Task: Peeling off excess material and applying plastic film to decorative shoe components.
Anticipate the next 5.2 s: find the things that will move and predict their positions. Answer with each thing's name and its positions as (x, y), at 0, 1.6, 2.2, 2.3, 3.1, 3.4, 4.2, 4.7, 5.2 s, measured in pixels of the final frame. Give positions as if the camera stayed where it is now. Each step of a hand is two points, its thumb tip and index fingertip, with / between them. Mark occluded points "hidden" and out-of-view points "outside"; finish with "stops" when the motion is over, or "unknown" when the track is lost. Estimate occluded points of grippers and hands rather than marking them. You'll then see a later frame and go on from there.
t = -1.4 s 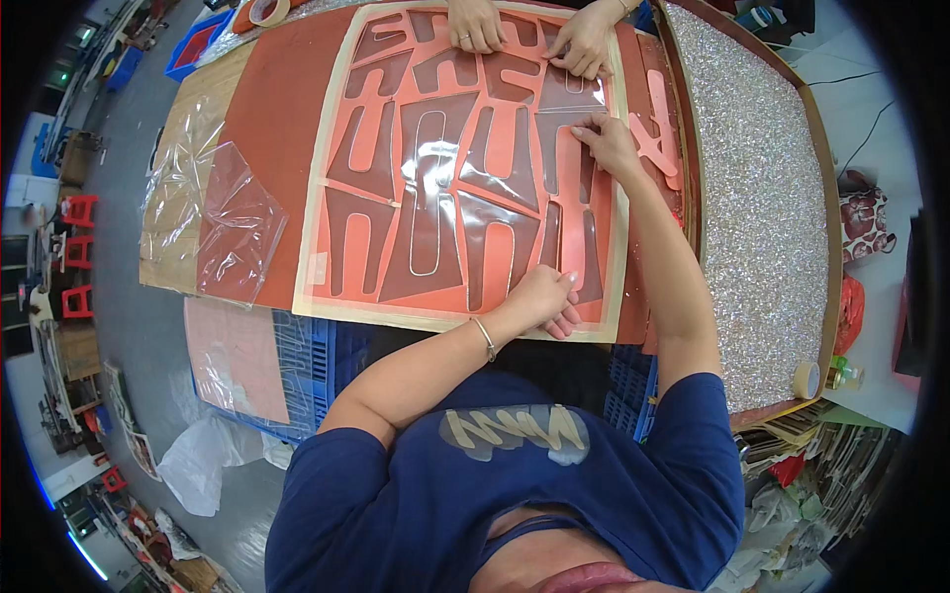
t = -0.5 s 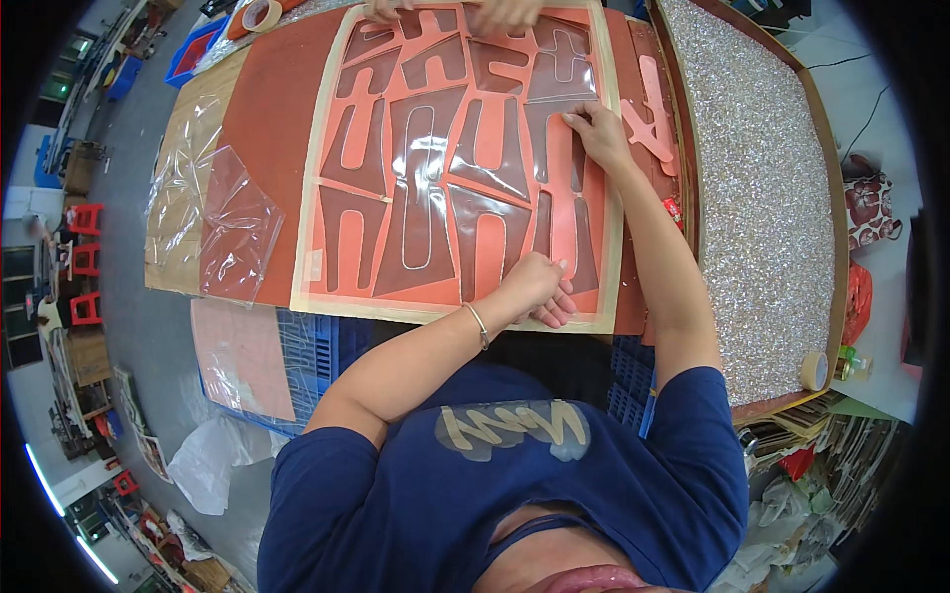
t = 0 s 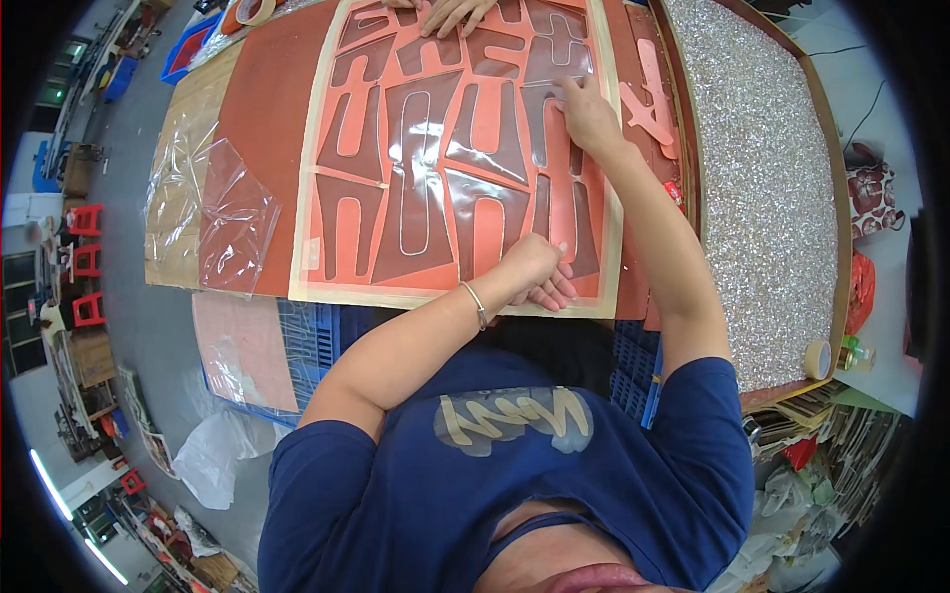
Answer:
long pink strip: (560, 178) (558, 150) stops
long pink strip: (655, 92) (649, 62) (455, 192) (450, 192) (428, 165) (428, 166) (420, 172) (410, 163) (418, 177)
left hand: (562, 242)/(565, 275) (588, 302)/(580, 255) (470, 239)/(470, 247) (457, 237)/(458, 246) (420, 232)/(432, 258) (418, 232)/(428, 258) (421, 230)/(430, 256) (445, 286)/(438, 266) (354, 230)/(346, 213)
right hand: (564, 103)/(565, 96) (655, 67)/(663, 68) (463, 124)/(466, 128) (457, 120)/(460, 124) (436, 89)/(442, 88) (438, 87)/(442, 89) (439, 153)/(425, 146) (455, 236)/(432, 220) (326, 189)/(319, 136)

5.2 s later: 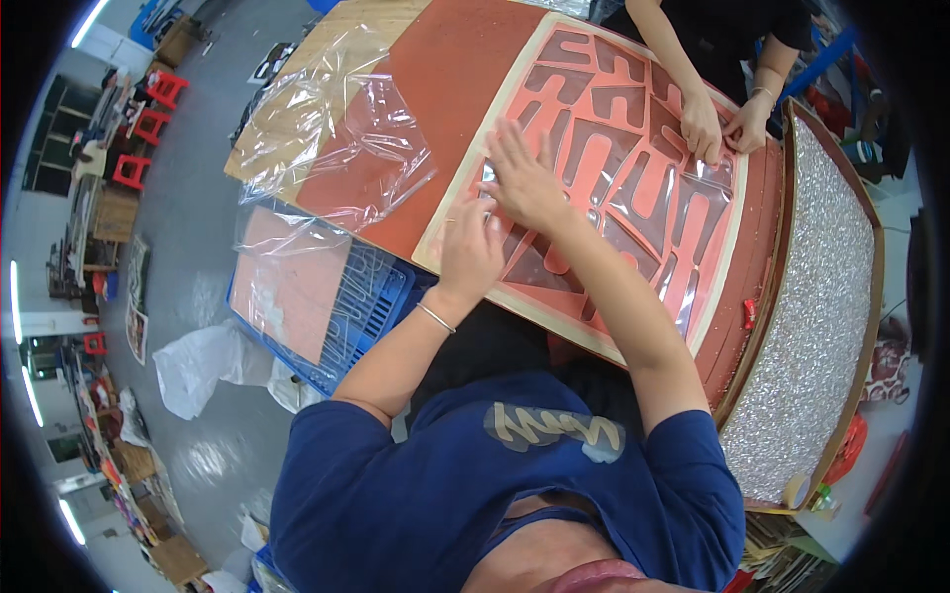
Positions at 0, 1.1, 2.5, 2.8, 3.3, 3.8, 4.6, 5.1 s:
clear film sheet with masking tape border: (597, 181) (617, 198) (570, 185) (573, 184) (552, 178) (552, 178) (574, 187) (577, 189)
left hand: (504, 230)/(501, 211) (421, 220)/(406, 218) (398, 222)/(395, 229) (403, 218)/(398, 224) (379, 216)/(384, 227) (373, 210)/(380, 217) (394, 219)/(393, 233) (384, 220)/(391, 229)
right hand: (481, 180)/(497, 130) (658, 269)/(693, 236) (784, 410)/(790, 424) (812, 437)/(817, 454) (838, 383)/(839, 395) (828, 377)/(834, 380) (789, 402)/(799, 399) (714, 431)/(718, 397)

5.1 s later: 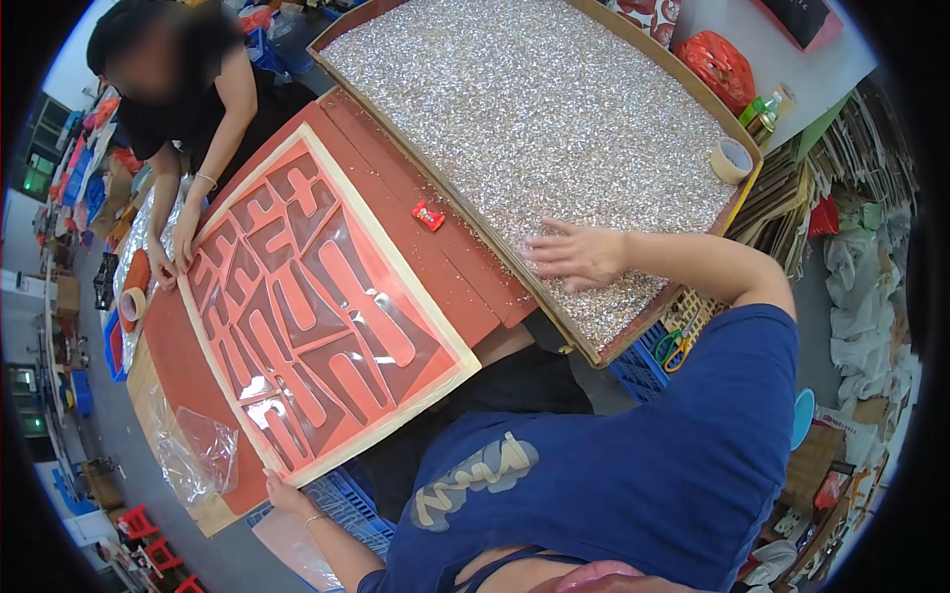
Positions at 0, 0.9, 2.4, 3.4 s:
clear film sheet with masking tape border: (312, 308) (407, 217) (541, 121) (553, 118)
roll of masking tape: (732, 160) (732, 160) (634, 152) (635, 78)
left hand: (263, 470)/(275, 467) (525, 328)/(510, 346) (580, 235)/(547, 182) (592, 244)/(563, 191)
right hand: (571, 294)/(535, 274) (477, 362)/(470, 324) (622, 162)/(620, 152) (618, 85)/(618, 91)

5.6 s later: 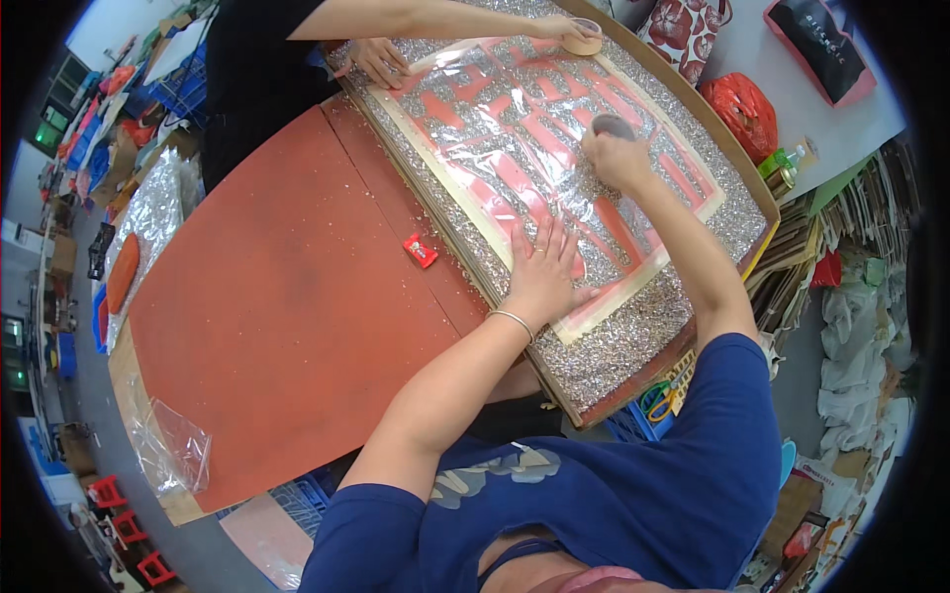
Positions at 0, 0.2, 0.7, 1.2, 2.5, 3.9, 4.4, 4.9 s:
clear film sheet with masking tape border: (542, 160) (538, 160) hidden hidden (569, 166) (563, 169) (550, 168) (538, 154)
roll of masking tape: (609, 138) (578, 145) (501, 127) (467, 149) (695, 170) (697, 176) (695, 177) (694, 167)
right hand: (595, 165)/(591, 152) (566, 164)/(576, 169) (487, 155)/(503, 152) (465, 182)/(481, 173) (665, 179)/(664, 182) (672, 174)/(673, 177) (672, 170)/(674, 178) (674, 168)/(688, 169)

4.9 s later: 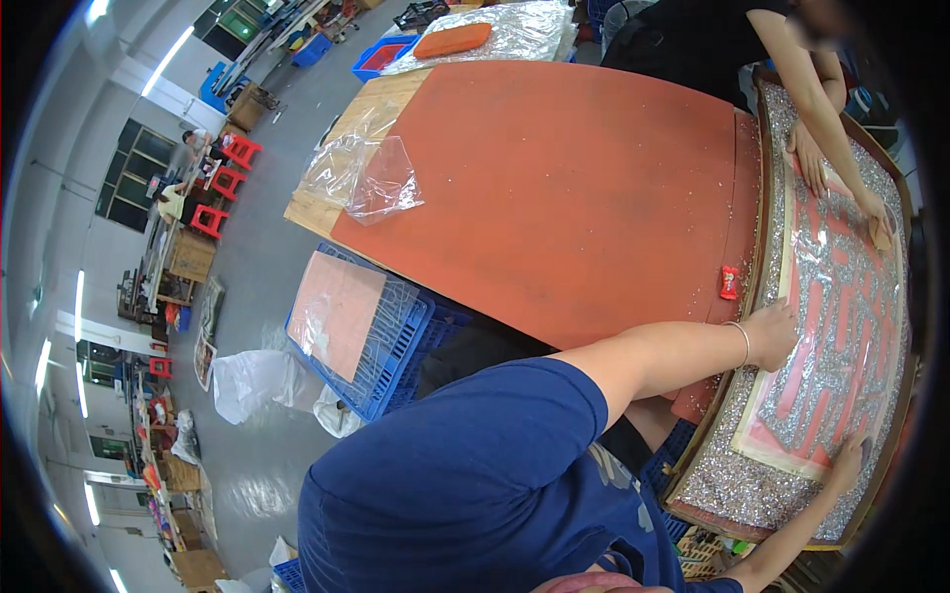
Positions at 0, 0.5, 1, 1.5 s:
clear film sheet with masking tape border: (828, 319) (827, 317) (834, 341) (836, 338)
right hand: (854, 435)/(855, 448) (850, 430)/(848, 430) (859, 434)/(876, 440) (855, 436)/(874, 438)

